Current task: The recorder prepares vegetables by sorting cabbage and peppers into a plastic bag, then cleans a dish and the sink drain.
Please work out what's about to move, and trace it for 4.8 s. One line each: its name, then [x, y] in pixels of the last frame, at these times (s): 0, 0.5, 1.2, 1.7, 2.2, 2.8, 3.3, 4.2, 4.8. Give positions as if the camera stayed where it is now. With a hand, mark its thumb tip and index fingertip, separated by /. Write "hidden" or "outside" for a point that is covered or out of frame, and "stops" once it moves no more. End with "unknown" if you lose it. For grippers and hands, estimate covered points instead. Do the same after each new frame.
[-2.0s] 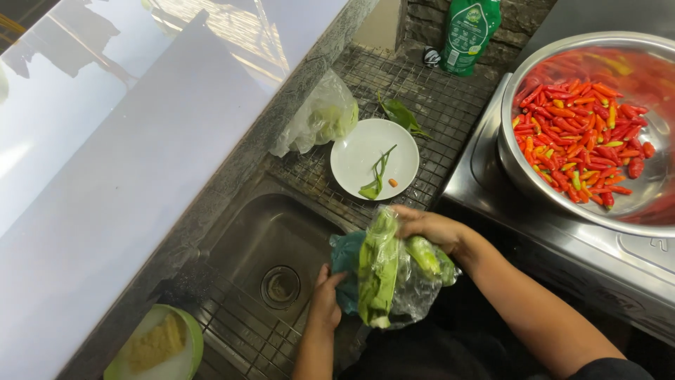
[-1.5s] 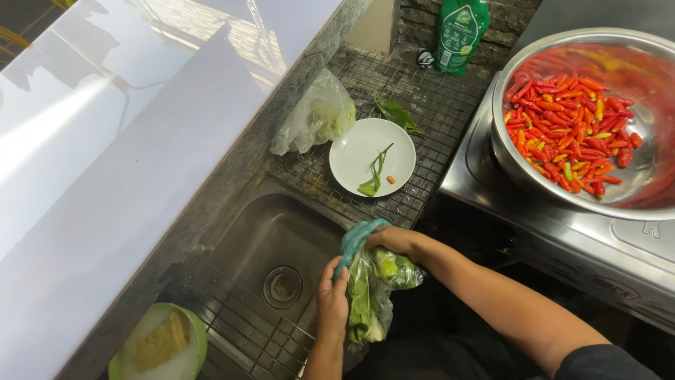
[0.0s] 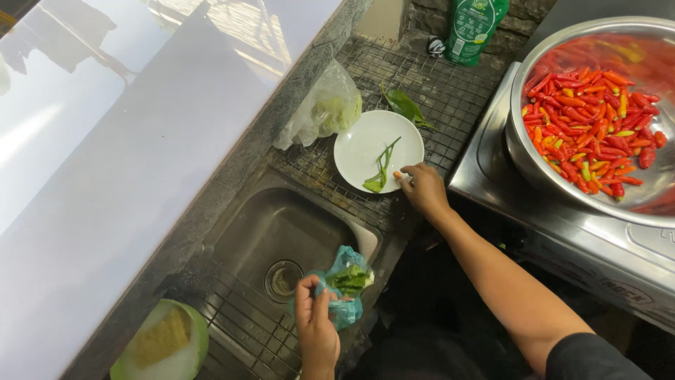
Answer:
teal plastic bag: [340, 287] [339, 280] [337, 291] [343, 285] [339, 276] [348, 271] [415, 325] [411, 366] [372, 373]
leafy greens in clear wrap: [350, 280] [348, 295] [343, 295] [346, 284] [341, 279] [371, 261] [428, 306] hidden hidden
thin green stalk: [382, 160] [382, 160] [381, 157] [358, 261] hidden hidden hidden hidden hidden
left hand: [326, 290]/[325, 281] [310, 295]/[310, 284] [315, 299]/[308, 272] [316, 286]/[307, 258] [310, 286]/[301, 252] [297, 298]/[285, 266] [337, 334]/[333, 320] [404, 372]/[377, 342] outside/[339, 379]
right hand: [398, 179]/[402, 172] [395, 172]/[388, 167] [394, 159]/[393, 159] [376, 258]/[370, 255] [352, 276]/[340, 255] [423, 266]/[414, 263] [482, 293]/[473, 294] outside [404, 295]/[384, 314]

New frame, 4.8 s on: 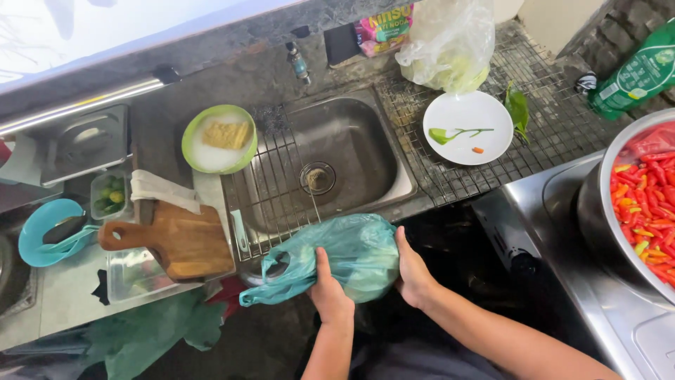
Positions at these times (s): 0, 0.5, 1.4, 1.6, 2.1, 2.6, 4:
teal plastic bag: [337, 259] [352, 286] [353, 285] [346, 290] [319, 313] [257, 309] outside
left hand: [320, 251]/[313, 245] [374, 286]/[355, 261] [307, 289]/[299, 279] [316, 282]/[314, 265] [328, 323]/[313, 277] [265, 339]/[254, 310] outside
right hand: [402, 228]/[376, 235] [359, 272]/[353, 263] [384, 279]/[387, 273] [369, 314]/[369, 306] [328, 303]/[321, 292] [277, 328]/[267, 311] [162, 361]/[137, 366]

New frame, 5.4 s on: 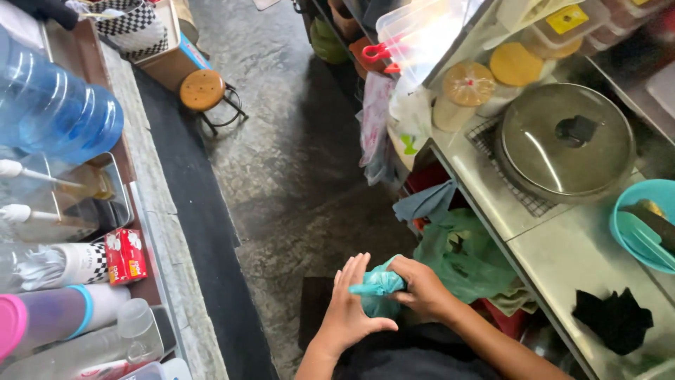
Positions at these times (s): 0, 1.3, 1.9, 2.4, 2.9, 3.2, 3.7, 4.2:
teal plastic bag: [380, 289] [146, 113] [122, 25] outside [109, 7] [127, 15] [124, 23] [121, 27]
left hand: [393, 317]/[363, 257] [153, 114]/[137, 117] [125, 26]/[115, 32] outside/[111, 8] [107, 9]/[109, 21] [124, 15]/[134, 31] [128, 34]/[127, 42] [142, 25]/[133, 29]
right hand: [389, 297]/[386, 278] [173, 84]/[140, 57] outside outside outside outside outside outside

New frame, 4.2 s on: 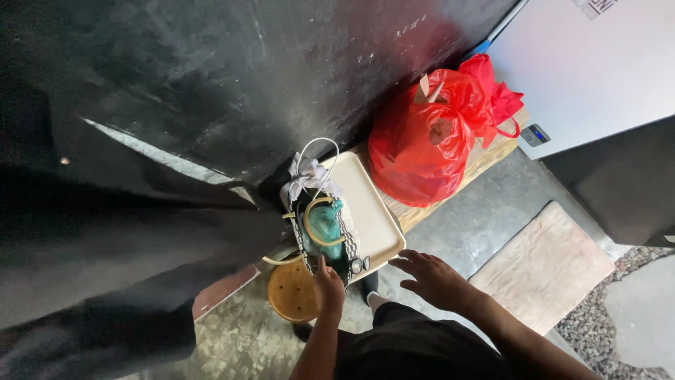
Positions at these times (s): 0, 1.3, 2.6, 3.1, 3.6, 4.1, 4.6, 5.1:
left hand: [331, 270]/[322, 255] outside outside outside outside outside outside outside
right hand: [402, 287]/[391, 260] outside outside outside outside outside outside outside

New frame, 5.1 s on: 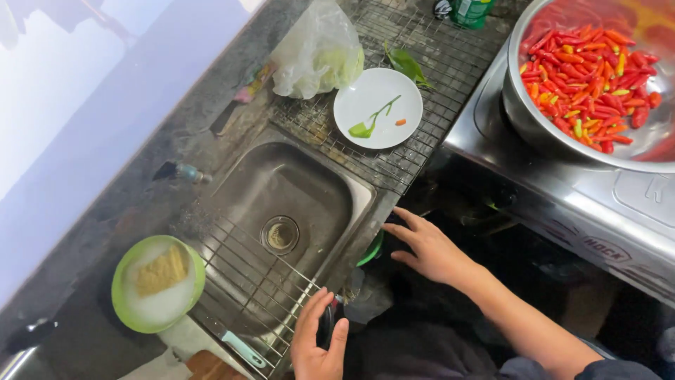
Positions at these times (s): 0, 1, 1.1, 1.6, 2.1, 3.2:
broad green leaf: [406, 66] [406, 66] [404, 63] [418, 54] [381, 118] [286, 234]
left hand: [344, 320]/[328, 297] [324, 288]/[310, 269] [326, 289]/[310, 273] [337, 277]/[320, 264] [345, 273]/[328, 258] [302, 214]/[311, 211]
right hand: [393, 258]/[381, 225] [414, 78]/[426, 59] [409, 77]/[421, 60] [424, 68]/[430, 62] [395, 119]/[394, 104] [327, 237]/[309, 223]

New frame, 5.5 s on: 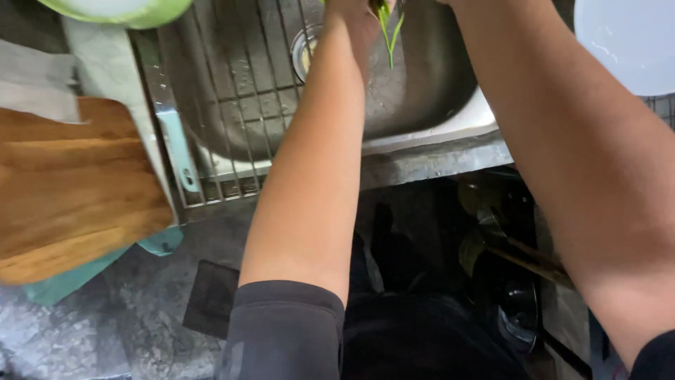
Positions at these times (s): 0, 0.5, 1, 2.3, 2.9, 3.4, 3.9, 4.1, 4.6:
white plate: [638, 32] [638, 32] [638, 32] [638, 32] [626, 18] [476, 42] [338, 96] [316, 107] [279, 123]
broad green leaf: hidden hidden [349, 1] [333, 16] [346, 72] [315, 92] [253, 142] [263, 152] [259, 177]
forked green stem with small leaf: hidden hidden [355, 41] [369, 92] [390, 140] [369, 166] [296, 217] [266, 238] [255, 248]

